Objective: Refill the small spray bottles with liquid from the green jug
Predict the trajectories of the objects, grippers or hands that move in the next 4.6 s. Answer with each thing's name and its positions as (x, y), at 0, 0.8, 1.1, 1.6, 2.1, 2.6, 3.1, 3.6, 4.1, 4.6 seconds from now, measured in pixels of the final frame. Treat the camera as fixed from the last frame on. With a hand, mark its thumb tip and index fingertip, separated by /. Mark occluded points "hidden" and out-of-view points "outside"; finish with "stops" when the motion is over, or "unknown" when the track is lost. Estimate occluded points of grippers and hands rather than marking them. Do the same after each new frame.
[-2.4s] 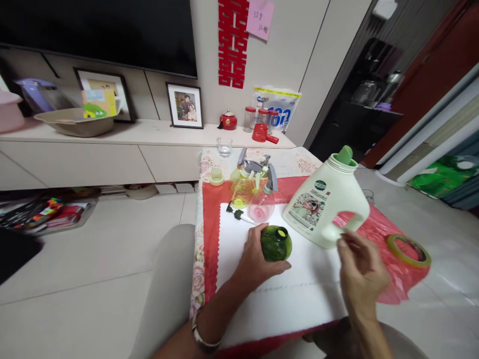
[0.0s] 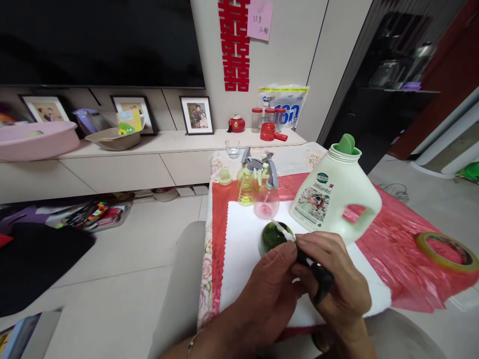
black pump head with tube: (314, 271) (300, 213) (285, 216) (285, 223) (282, 222) (285, 221) stops
left hand: (297, 245)/(308, 253) (258, 238)/(258, 229) (272, 242)/(270, 220) (289, 247)/(277, 217) (289, 249)/(279, 219) (288, 249)/(277, 218) (289, 251)/(273, 216) (290, 251)/(273, 216) (290, 252)/(273, 217) (288, 261)/(275, 222)
right hand: (299, 263)/(301, 246) (294, 220)/(294, 207) (279, 224)/(277, 218) (281, 233)/(278, 221) (282, 233)/(286, 202) (279, 234)/(296, 195) (277, 236)/(303, 195) (279, 235)/(301, 196) (281, 236)/(295, 196) (283, 233)/(292, 198)

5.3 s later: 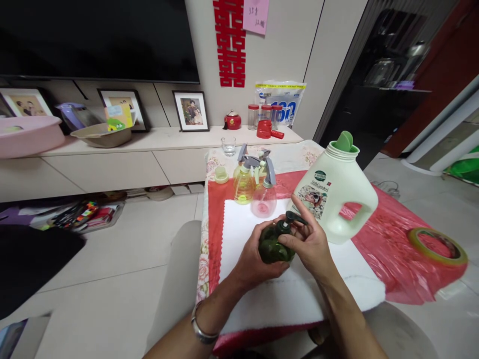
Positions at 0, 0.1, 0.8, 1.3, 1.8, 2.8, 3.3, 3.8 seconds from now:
round dark green bottle: (275, 245) (274, 245) (274, 251) (300, 248) (448, 240) (359, 175) (356, 171) (353, 167)
black pump head with tube: (289, 220) (289, 220) (281, 216) (327, 209) outside (376, 160) (367, 157) (356, 154)
left hand: (289, 267)/(277, 222) (288, 265)/(277, 221) (278, 267)/(268, 214) (263, 229)/(269, 219) (279, 245)/(278, 231) unknown
right hand: (280, 236)/(294, 196) (278, 234)/(293, 196) (279, 274)/(278, 214) (307, 265)/(315, 207) (456, 255)/outside (365, 167)/(371, 165) unknown

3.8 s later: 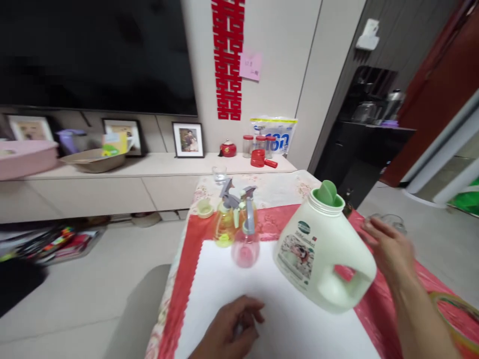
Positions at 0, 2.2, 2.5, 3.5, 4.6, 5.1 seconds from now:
clear yellow spray bottle: (225, 228) (221, 230) (213, 235) (243, 326) (307, 337) (305, 329)
gray and pale green spray head: (230, 203) (223, 204) (209, 203) (194, 278) (202, 243) (201, 250)
left hand: (261, 333)/(264, 309) (224, 215)/(219, 204) (211, 215)/(204, 201) (219, 277)/(228, 267) (223, 242)/(218, 252) unknown
right hand: (363, 219)/(370, 218) (332, 292)/(329, 265) (322, 296)/(318, 271) outside/(241, 275) outside/(297, 288) outside/(294, 281)

